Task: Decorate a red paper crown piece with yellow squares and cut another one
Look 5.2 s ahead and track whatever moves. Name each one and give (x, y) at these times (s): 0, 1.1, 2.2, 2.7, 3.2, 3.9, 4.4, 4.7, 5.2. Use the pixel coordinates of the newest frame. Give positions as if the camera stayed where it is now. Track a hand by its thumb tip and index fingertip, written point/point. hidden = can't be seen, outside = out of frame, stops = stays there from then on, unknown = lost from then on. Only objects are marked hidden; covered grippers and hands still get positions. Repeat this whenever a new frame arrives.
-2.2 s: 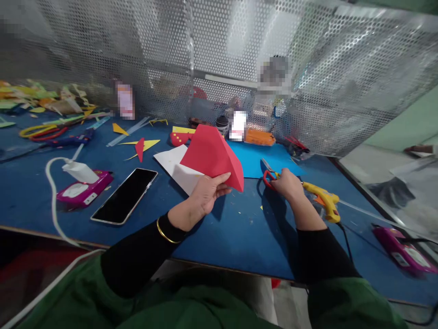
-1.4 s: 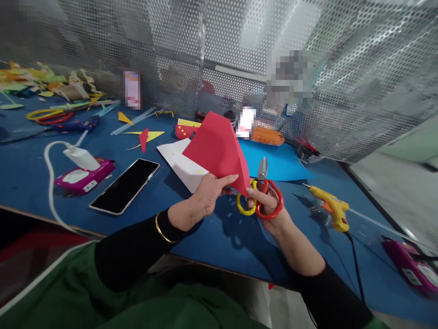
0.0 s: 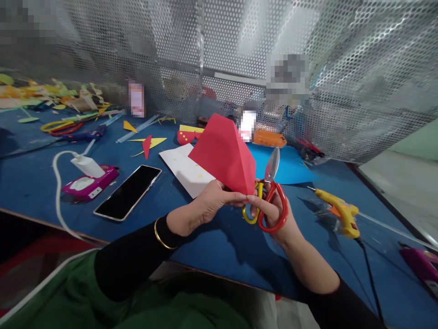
red paper sheet: (224, 155) (187, 145) (212, 156) (188, 162) (203, 171) (207, 172) stops
scissors with red and yellow handles: (267, 193) (255, 200) (274, 193) (267, 237) (268, 252) (266, 259) stops
left hand: (251, 197)/(250, 190) (229, 166)/(225, 164) (246, 185)/(241, 182) (228, 184)/(225, 183) (237, 197)/(232, 195) (240, 202)/(234, 201) stops
right hand: (248, 194)/(252, 189) (244, 205)/(244, 193) (260, 193)/(259, 180) (253, 246)/(253, 221) (252, 255)/(252, 228) (249, 260)/(249, 233) (251, 263)/(249, 238) (252, 267)/(250, 240) (252, 270)/(249, 245)

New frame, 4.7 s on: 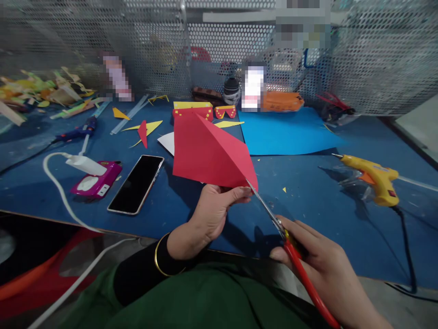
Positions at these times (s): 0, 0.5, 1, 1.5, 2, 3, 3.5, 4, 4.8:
scissors with red and yellow handles: (287, 239) (286, 239) (287, 240) (288, 240) (284, 240) (282, 242) (280, 240) (278, 241) (277, 240)
left hand: (254, 186)/(249, 184) (254, 188)/(249, 184) (248, 180)/(245, 179) (250, 184)/(247, 181) (251, 186)/(248, 182) (243, 179)/(238, 176) (244, 178)/(237, 174) (241, 177)/(235, 170) (235, 171)/(226, 161)
right hand: (272, 248)/(267, 220) (272, 250)/(266, 225) (274, 252)/(271, 225) (274, 258)/(271, 222) (272, 256)/(266, 225) (269, 261)/(264, 225) (267, 255)/(260, 223) (264, 255)/(259, 227) (261, 256)/(258, 223)

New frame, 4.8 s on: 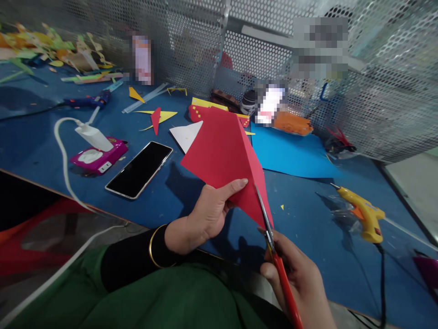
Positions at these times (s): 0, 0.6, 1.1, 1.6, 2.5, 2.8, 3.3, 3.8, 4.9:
red paper sheet: (227, 157) (232, 156) (227, 157) (225, 156) (228, 157) (231, 157) (234, 159) (240, 157) (257, 210)
scissors with red and yellow handles: (274, 252) (273, 252) (274, 252) (274, 251) (273, 247) (274, 248) (274, 244) (287, 238) hidden
left hand: (249, 178)/(239, 166) (248, 178)/(239, 165) (247, 178)/(237, 164) (248, 179)/(236, 161) (252, 182)/(242, 166) (253, 183)/(242, 166) (253, 186)/(244, 169) (253, 183)/(253, 200) (247, 189)/(247, 187)
right hand: (258, 266)/(256, 233) (258, 263)/(254, 234) (262, 270)/(254, 234) (263, 271)/(255, 236) (259, 253)/(253, 237) (258, 255)/(255, 243) (259, 253)/(254, 235) (270, 246)/(269, 237) unknown

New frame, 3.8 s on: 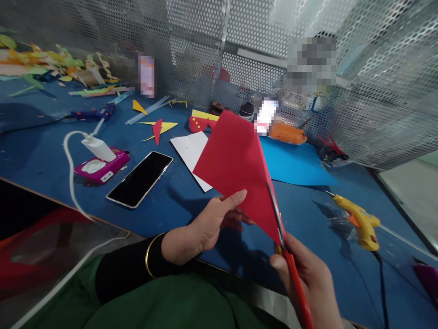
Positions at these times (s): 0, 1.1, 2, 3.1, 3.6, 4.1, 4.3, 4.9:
red paper sheet: (237, 167) (254, 218) (243, 195) (246, 205) (247, 205) (251, 209) stops
scissors with red and yellow handles: (285, 247) hidden (304, 227) (298, 234) (296, 236) (294, 237) stops
left hand: (249, 193)/(250, 208) (244, 198)/(245, 195) (229, 180)/(229, 178) (232, 190)/(231, 189) (232, 188)/(231, 188) (233, 194)/(234, 193) stops

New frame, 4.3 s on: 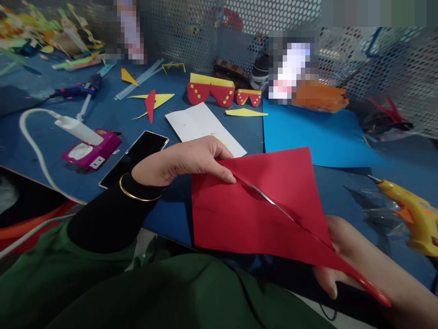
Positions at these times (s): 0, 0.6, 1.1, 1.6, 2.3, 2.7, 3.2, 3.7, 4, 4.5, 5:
red paper sheet: (259, 205) (258, 208) (258, 204) (256, 199) (263, 204) (263, 206) (262, 206) (256, 201) (236, 168) (264, 140) (283, 131)
scissors with red and yellow handles: (315, 237) (311, 236) (316, 233) (313, 235) (308, 235) (307, 235) (307, 236) (304, 231) (326, 221) (328, 192) (312, 198)
left hand: (236, 185)/(238, 183) (237, 187)/(238, 185) (232, 180)/(230, 178) (234, 182)/(233, 179) (237, 189)/(236, 185) (237, 190)/(236, 187) (236, 190)/(239, 185) (244, 176)/(235, 183) (230, 148)/(223, 153) (235, 127)/(233, 125) (275, 161)/(265, 157)
right hand: (318, 272)/(337, 295) (298, 253)/(315, 279) (306, 259)/(330, 280) (314, 274)/(311, 263) (300, 257)/(321, 273) (300, 247)/(304, 264) (305, 240)/(307, 265) (306, 268)/(309, 260) (319, 257)/(302, 217) (308, 186)/(304, 172) (296, 174)/(299, 162)

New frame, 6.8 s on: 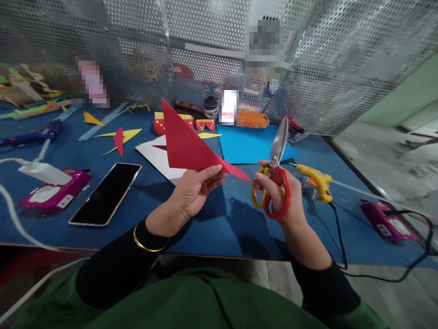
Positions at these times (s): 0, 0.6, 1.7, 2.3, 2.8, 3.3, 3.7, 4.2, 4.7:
red paper sheet: (188, 149) (192, 152) (194, 155) (193, 153) (194, 153) (197, 156) stops
scissors with red and yellow handles: (274, 177) (275, 237) (265, 222) (265, 224) (264, 225) stops
left hand: (223, 165)/(220, 167) (226, 171)/(224, 172) (229, 175)/(226, 173) (229, 175)/(227, 174) (231, 175)/(227, 175) (226, 170)/(225, 174) (230, 175)/(229, 178) stops
right hand: (256, 174)/(258, 165) (291, 273)/(256, 230) (261, 236)/(249, 222) (258, 233)/(249, 222) (256, 237)/(247, 224) (265, 250)/(246, 221) (263, 241)/(245, 220) (263, 236)/(244, 220) (265, 235)/(243, 222)

